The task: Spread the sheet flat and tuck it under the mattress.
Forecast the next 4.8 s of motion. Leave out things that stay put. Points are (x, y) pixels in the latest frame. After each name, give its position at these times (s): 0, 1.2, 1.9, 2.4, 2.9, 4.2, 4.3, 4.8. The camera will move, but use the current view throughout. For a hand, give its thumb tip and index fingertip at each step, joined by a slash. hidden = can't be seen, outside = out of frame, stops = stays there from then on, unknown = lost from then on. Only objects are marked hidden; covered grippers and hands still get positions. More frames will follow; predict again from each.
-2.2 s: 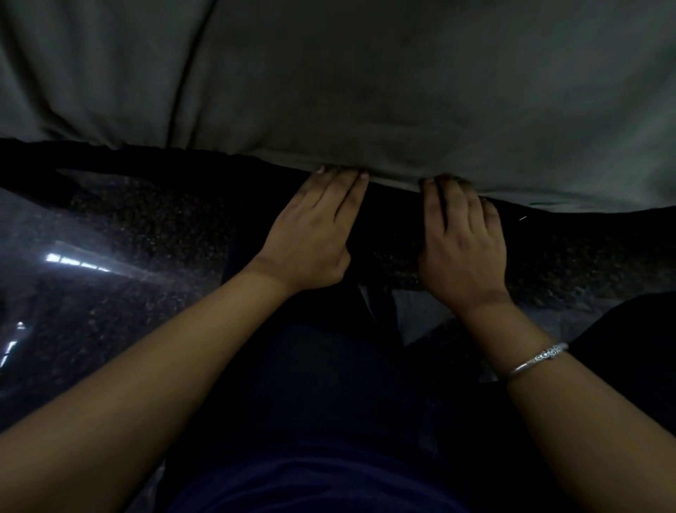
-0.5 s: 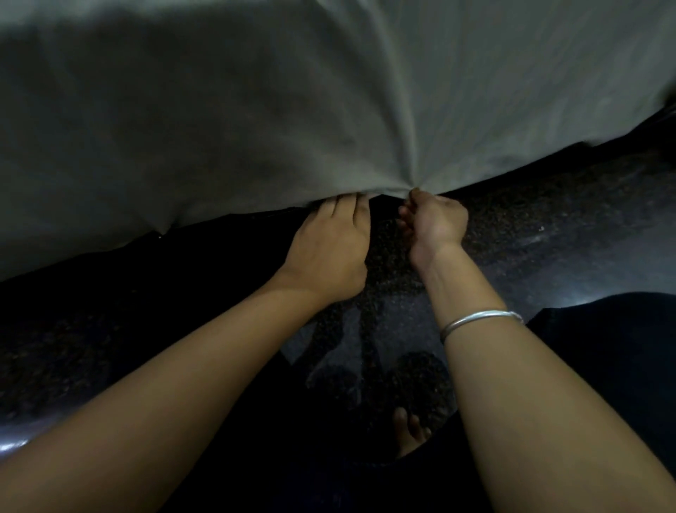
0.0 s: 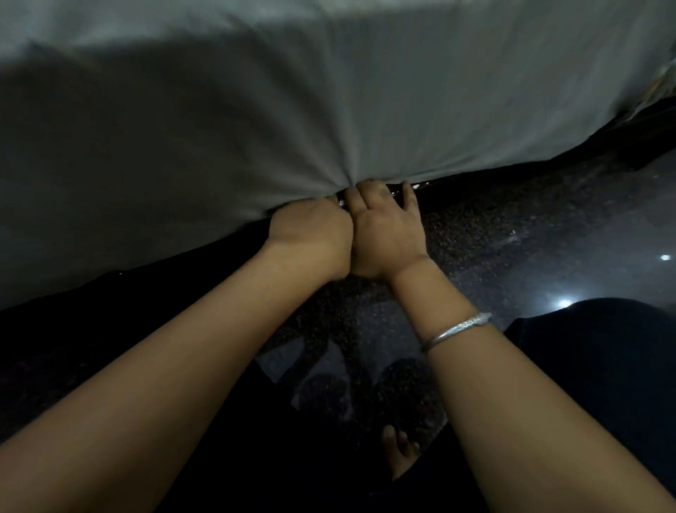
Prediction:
grey bed sheet: (296, 106) (397, 87) (391, 80) (381, 14) outside outside outside outside
left hand: (339, 246)/(334, 205) (489, 220)/(487, 147) (485, 191)/(480, 167) (511, 170)/(500, 155) outside (192, 20)/outside outside outside/(209, 22)
right hand: (337, 237)/(344, 187) (516, 143)/(532, 140) (477, 160)/(482, 143) (552, 72)/(544, 71) outside outside outside outside

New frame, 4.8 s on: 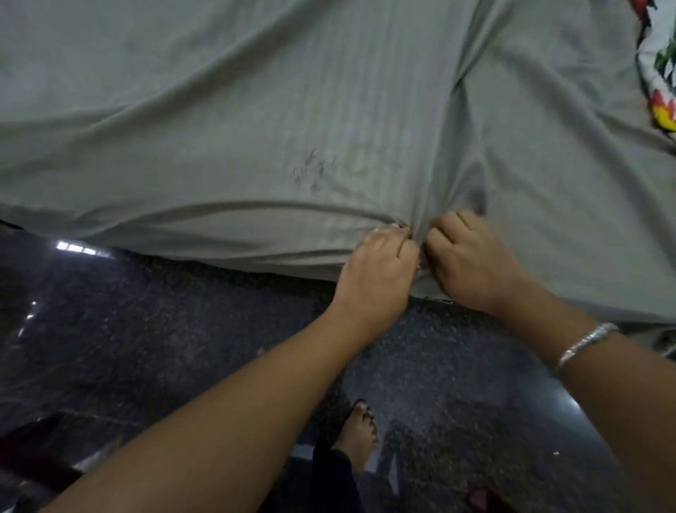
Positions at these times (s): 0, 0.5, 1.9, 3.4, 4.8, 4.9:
grey bed sheet: (338, 137) (377, 148) (469, 144) (500, 138) (497, 18) (484, 21)
left hand: (403, 265)/(401, 262) (474, 279)/(480, 219) (599, 246)/(599, 203) (586, 291)/(579, 286) (603, 81)/(607, 41) (577, 72)/(580, 31)
right hand: (432, 248)/(441, 248) (498, 258)/(520, 210) (597, 243)/(606, 219) (642, 299)/(649, 278) (588, 106)/(592, 63) (582, 97)/(596, 52)

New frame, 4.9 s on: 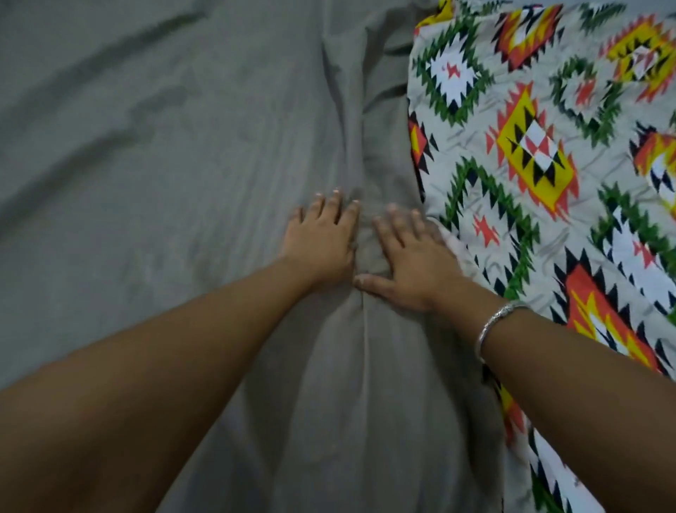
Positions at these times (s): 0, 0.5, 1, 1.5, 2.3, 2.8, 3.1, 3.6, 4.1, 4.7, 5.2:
grey bed sheet: (227, 201) (245, 175) (252, 112) (259, 73) (338, 133) (335, 131) (336, 127) (322, 125) (326, 127) (287, 88) (281, 133)
colourful geometric-patterned blanket: (560, 201) (560, 201) (536, 130) (517, 77) outside stops
left hand: (354, 240)/(354, 193) (360, 184)/(357, 148) (368, 122)/(362, 88) (359, 65)/(355, 34) (370, 26)/outside (355, 5)/outside outside (337, 3)/outside (338, 3)/outside (392, 80)/(383, 44) (410, 127)/(396, 87)
right hand: (357, 271)/(378, 212) (383, 184)/(408, 147) (400, 125)/(428, 98) (391, 65)/(418, 50) (365, 25)/outside (375, 13)/outside (372, 4)/(371, 5) outside (341, 2)/outside (388, 53)/(398, 29) (413, 92)/(428, 64)

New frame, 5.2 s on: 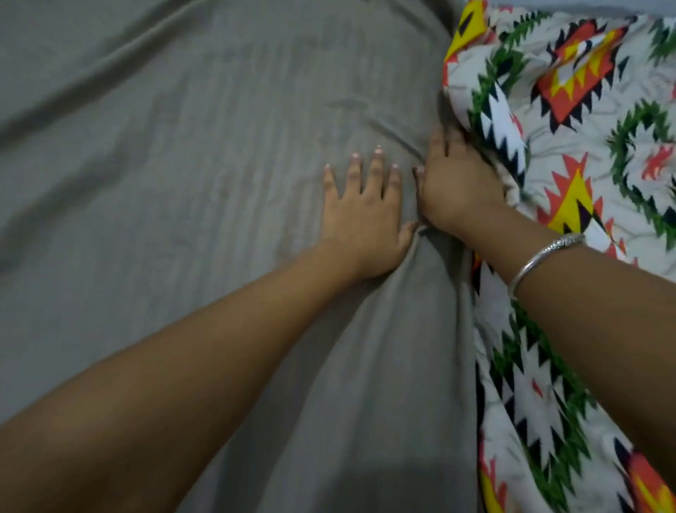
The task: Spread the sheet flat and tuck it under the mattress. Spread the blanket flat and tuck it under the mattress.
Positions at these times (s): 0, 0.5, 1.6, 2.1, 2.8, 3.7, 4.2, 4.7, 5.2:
grey bed sheet: (243, 201) (213, 264) outside stops
colourful geometric-patterned blanket: (576, 201) (576, 201) (576, 201) (576, 201) (558, 381) (675, 455) (663, 471) (599, 382) (623, 346)
left hand: (414, 218)/(393, 157) (437, 482)/(411, 377) outside outside outside outside outside outside outside
right hand: (418, 161)/(439, 119) (429, 379)/(448, 321) outside outside outside outside outside outside outside

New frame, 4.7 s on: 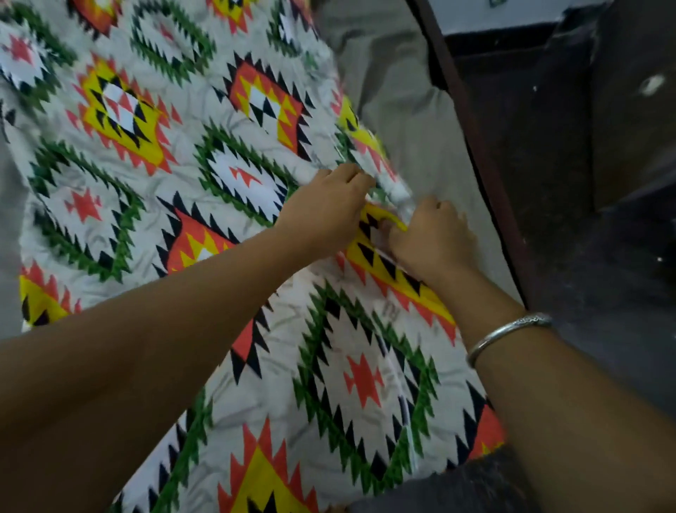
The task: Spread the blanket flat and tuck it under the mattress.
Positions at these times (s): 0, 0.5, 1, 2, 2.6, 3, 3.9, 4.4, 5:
grey bed sheet: (407, 116) (407, 116) (407, 116) (407, 116) (420, 143) (428, 154) (430, 163) (430, 163) (436, 158)
colourful geometric-patterned blanket: (206, 217) (218, 181) (233, 215) (283, 311) (331, 309) (347, 320) stops
left hand: (353, 196)/(369, 170) (359, 154)/(373, 149) (395, 160)/(399, 145) (489, 280)/(485, 291) (495, 364)/(511, 366) (520, 348)/(511, 362) (517, 366)/(526, 367) (520, 358)/(505, 358) (544, 359)/(538, 363)
right hand: (386, 216)/(421, 204) (390, 176)/(395, 173) (418, 156)/(423, 160) (473, 246)/(459, 230) (492, 282)/(490, 290) (509, 304)/(496, 299) (508, 299)/(509, 303) (520, 291)/(494, 296) (514, 301)/(487, 305)

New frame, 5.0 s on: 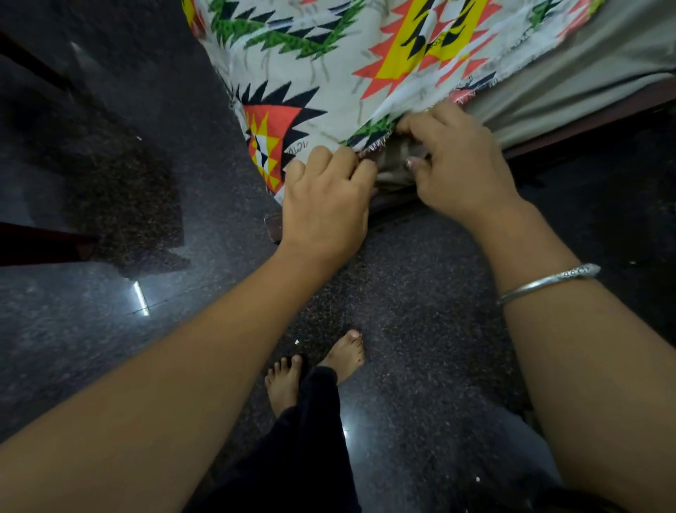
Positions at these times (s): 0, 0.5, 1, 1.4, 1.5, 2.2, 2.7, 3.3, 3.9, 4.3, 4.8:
grey bed sheet: (576, 79) (607, 61) outside (673, 17) (662, 23) (653, 32) (639, 36) (621, 47) (623, 44) outside outside
left hand: (355, 190)/(351, 180) (394, 204)/(402, 175) (524, 129)/(516, 93) (526, 130)/(534, 115) (531, 136)/(537, 117) (624, 124)/(574, 119) (520, 160)/(498, 130) (466, 191)/(455, 149) (456, 190)/(418, 189) (425, 181)/(409, 167) outside
right hand: (411, 152)/(402, 121) (460, 162)/(459, 147) (590, 85)/(580, 44) (623, 82)/(608, 76) (623, 83)/(603, 86) (572, 95)/(572, 104) (540, 124)/(538, 108) (477, 174)/(487, 144) (454, 179)/(467, 156) (511, 129)/(504, 118) outside

